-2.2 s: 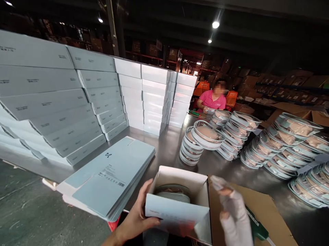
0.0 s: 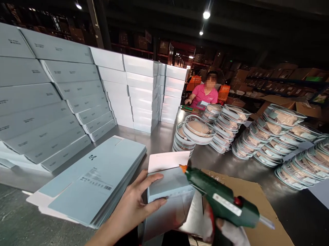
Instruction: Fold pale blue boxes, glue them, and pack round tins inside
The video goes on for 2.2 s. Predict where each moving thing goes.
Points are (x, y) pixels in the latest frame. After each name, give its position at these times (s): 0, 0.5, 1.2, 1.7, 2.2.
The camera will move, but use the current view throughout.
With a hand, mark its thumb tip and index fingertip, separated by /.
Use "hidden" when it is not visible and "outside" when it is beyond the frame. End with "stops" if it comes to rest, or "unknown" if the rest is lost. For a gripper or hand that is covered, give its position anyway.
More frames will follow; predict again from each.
green hot glue gun: (222, 200) (230, 203) (226, 204) stops
pale blue carton box: (169, 191) (167, 195) (164, 198) (152, 190) (155, 172)
round clear-lidded tin: (198, 128) (198, 128) (198, 128) (201, 127) (217, 125)
stack of round tins: (184, 141) (184, 141) (184, 141) (184, 142) (198, 139)
left hand: (160, 194)/(163, 177) (151, 213)/(158, 189) (151, 211)/(156, 203) (140, 196)/(143, 189) (126, 169)/(128, 165)
right hand: (214, 203)/(205, 208) (225, 203)/(227, 191) (184, 214)/(177, 199) (169, 144)/(168, 137) (177, 170)/(176, 162)

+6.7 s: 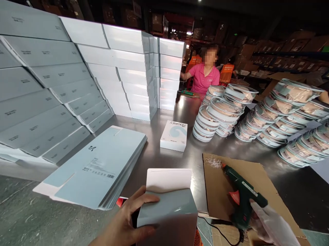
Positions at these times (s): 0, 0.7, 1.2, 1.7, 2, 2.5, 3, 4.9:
green hot glue gun: (244, 193) (250, 193) (250, 193) (250, 193) (250, 193) (250, 193) (250, 193) (201, 176)
pale blue carton box: (168, 208) (164, 218) (156, 201) (181, 209) (151, 181) (161, 179) (170, 177) (169, 172)
round clear-lidded tin: (225, 109) (225, 109) (225, 109) (225, 109) (225, 108) (234, 145) (166, 173) hidden
left hand: (149, 228)/(155, 199) (154, 217)/(157, 204) (130, 183)/(129, 180) (146, 223)/(155, 182) (131, 192)/(141, 182) unknown
right hand: (246, 195)/(248, 201) (186, 225)/(180, 201) (200, 200)/(198, 174) unknown

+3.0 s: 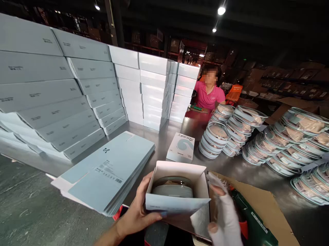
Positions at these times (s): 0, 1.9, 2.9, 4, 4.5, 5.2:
green hot glue gun: (252, 220) (209, 197) (255, 222) stops
pale blue carton box: (178, 193) (178, 187) (179, 194) (192, 185) (182, 143) (185, 142)
left hand: (159, 216)/(157, 177) (174, 193)/(175, 175) (164, 210)/(171, 189) (156, 180)/(154, 165) (122, 166)/(123, 162) (103, 149)/(88, 149)
right hand: (210, 218)/(211, 185) (201, 200)/(203, 207) (211, 215)/(222, 178) (198, 198)/(200, 181) (186, 154)/(185, 142) (187, 177)/(189, 170)

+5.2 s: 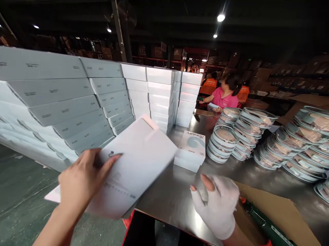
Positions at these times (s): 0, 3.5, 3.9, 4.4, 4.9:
pale blue carton box: (129, 167) (184, 233) (187, 238) outside (192, 211)
left hand: (118, 155)/(105, 155) (167, 244)/(173, 216) outside/(175, 221) (174, 239)/(175, 232) (171, 212)/(158, 175)

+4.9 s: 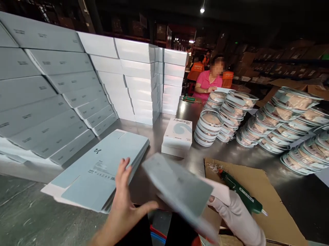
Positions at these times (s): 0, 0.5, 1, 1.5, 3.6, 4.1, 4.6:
green hot glue gun: (244, 195) (244, 195) (244, 195) (244, 195) (198, 188) (227, 189) (240, 194)
pale blue carton box: (179, 193) (158, 191) (172, 187) (167, 202) (179, 175) (176, 180) (178, 183)
round clear-lidded tin: (211, 120) (213, 118) (212, 128) (209, 169) hidden hidden hidden
left hand: (158, 197)/(143, 164) (129, 201)/(140, 179) (143, 205)/(160, 167) (148, 216)/(160, 172) (175, 184)/(176, 168) (167, 183)/(169, 166) (162, 200)/(170, 177)
right hand: (203, 199)/(199, 198) (214, 121)/(216, 120) unknown

